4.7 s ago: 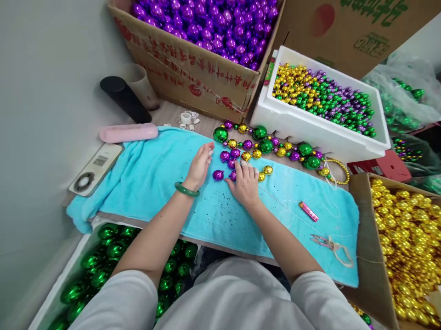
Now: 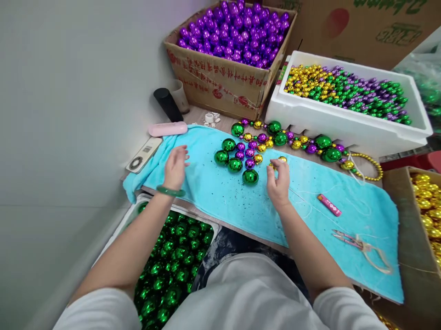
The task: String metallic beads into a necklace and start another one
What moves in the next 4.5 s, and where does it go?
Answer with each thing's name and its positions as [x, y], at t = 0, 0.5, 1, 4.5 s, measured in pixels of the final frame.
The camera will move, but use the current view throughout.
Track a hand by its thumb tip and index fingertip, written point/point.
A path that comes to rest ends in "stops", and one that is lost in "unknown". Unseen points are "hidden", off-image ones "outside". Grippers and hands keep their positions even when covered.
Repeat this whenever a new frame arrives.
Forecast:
left hand: [181, 148]/[186, 148] [178, 228]/[169, 219] [177, 218]/[166, 213] [241, 210]/[245, 203]
right hand: [270, 167]/[269, 162] [276, 179]/[275, 175] [272, 182]/[270, 180] [368, 120]/[360, 120]

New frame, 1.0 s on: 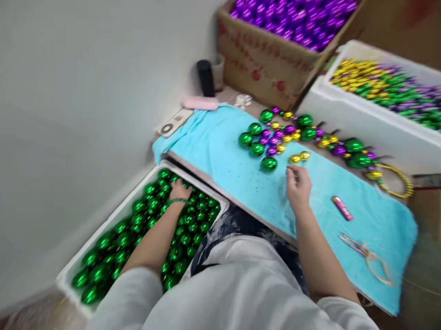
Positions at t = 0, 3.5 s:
left hand: [194, 186]/[185, 180] [256, 193]/[261, 186]
right hand: [296, 171]/[294, 169] [428, 126]/[417, 126]

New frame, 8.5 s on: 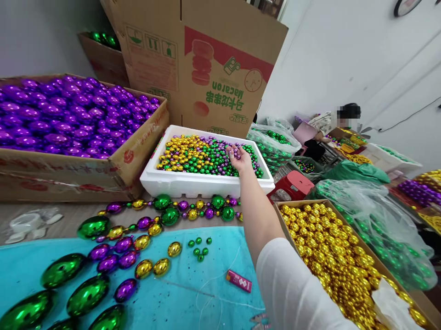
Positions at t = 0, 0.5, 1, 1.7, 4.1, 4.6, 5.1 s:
handful of small purple beads: [235, 151] [240, 156] hidden hidden [196, 256] stops
handful of small gold beads: hidden hidden hidden hidden [187, 139] [186, 140] [185, 190]
right hand: [240, 146]/[231, 145] [233, 156]/[234, 157] [224, 163]/[226, 164] [182, 260]/[175, 256] [184, 132]/[182, 136] [178, 131]/[181, 137] [179, 147]/[186, 149]

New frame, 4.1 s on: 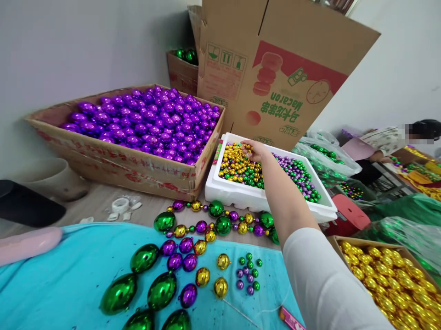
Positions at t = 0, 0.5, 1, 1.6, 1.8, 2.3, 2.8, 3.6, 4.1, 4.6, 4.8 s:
handful of small gold beads: [247, 149] [248, 151] [244, 203] [238, 289] [242, 295] [256, 306] stops
needle with white thread: [241, 313] [241, 313] hidden hidden hidden outside outside outside outside outside outside
small green bead: hidden hidden hidden hidden hidden hidden hidden hidden hidden [279, 294] [269, 299]
right hand: [243, 142]/[240, 146] [241, 142]/[241, 147] [238, 156]/[242, 159] [238, 296]/[233, 287] [241, 299]/[236, 271] [264, 327]/[259, 324] outside outside outside outside outside

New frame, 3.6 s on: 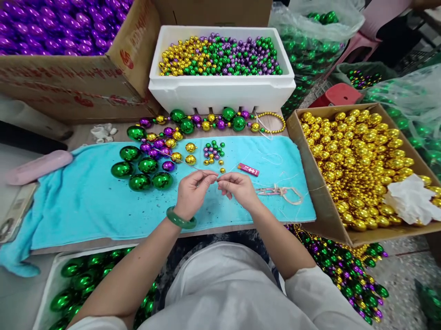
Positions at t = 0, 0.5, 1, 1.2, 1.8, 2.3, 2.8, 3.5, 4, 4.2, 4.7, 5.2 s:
needle with white thread: [217, 180] [237, 160] [245, 170] [241, 174] [234, 175] [233, 176] [233, 177] [231, 171] [222, 176] [223, 174] [225, 174] [217, 172]
small green bead: hidden hidden [216, 142] [203, 142] [194, 144] [194, 145] [190, 145] [236, 175] [229, 180] stops
medium purple bead: [168, 166] [168, 166] [168, 166] [168, 166] [168, 166] [168, 166] [168, 166] [175, 165] [176, 146] [179, 149] [179, 150] [190, 157]
left hand: [215, 176]/[218, 177] [223, 155]/[223, 155] [216, 138]/[218, 137] [201, 139]/[206, 137] [190, 140]/[197, 138] [190, 141]/[198, 140] [185, 138]/[194, 140] [177, 169]/[172, 164] [169, 140]/[176, 143] [171, 143]/[180, 144] [178, 149]/[179, 140] [190, 160]/[192, 147]
right hand: [218, 182]/[218, 181] [249, 173]/[245, 172] [254, 177]/[251, 177] [250, 180]/[247, 180] [243, 182]/[241, 183] [243, 182]/[239, 184] [241, 183]/[239, 184] [239, 181]/[238, 181] [235, 185]/[233, 186] stops

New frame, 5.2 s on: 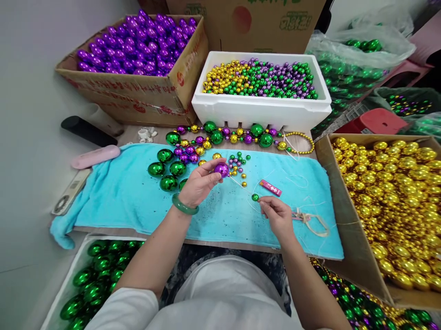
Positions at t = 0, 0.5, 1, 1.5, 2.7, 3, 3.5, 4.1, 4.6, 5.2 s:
large green bead: [186, 185] [186, 185] [186, 185] [186, 185] [186, 185] [186, 185] [186, 185] [186, 185] [190, 182] [196, 178]
needle with white thread: [242, 187] [247, 191] [248, 193] [253, 197] [255, 194] [254, 194] [238, 186] [232, 187] [230, 193] [236, 188]
medium purple bead: [222, 171] [228, 177] [230, 182] [247, 192] [249, 189] [249, 189] [243, 189] hidden hidden [244, 204]
small gold bead: hidden hidden hidden hidden [220, 164] [216, 165] [227, 177] hidden hidden hidden
left hand: [223, 174]/[225, 161] [231, 185]/[233, 167] [236, 191]/[238, 170] [243, 199]/[248, 176] [221, 168]/[220, 159] [219, 170]/[216, 156] [231, 181]/[227, 168] [223, 176]/[223, 177] [205, 181]/[205, 178] [193, 174]/[196, 173]
right hand: [261, 202]/[258, 203] [261, 201]/[259, 203] [258, 201]/[257, 203] [257, 200]/[256, 201] [264, 202]/[262, 203] [264, 202]/[262, 203] [258, 201]/[256, 203] [239, 198]/[237, 196] [236, 200]/[237, 201] [245, 200]/[245, 199]

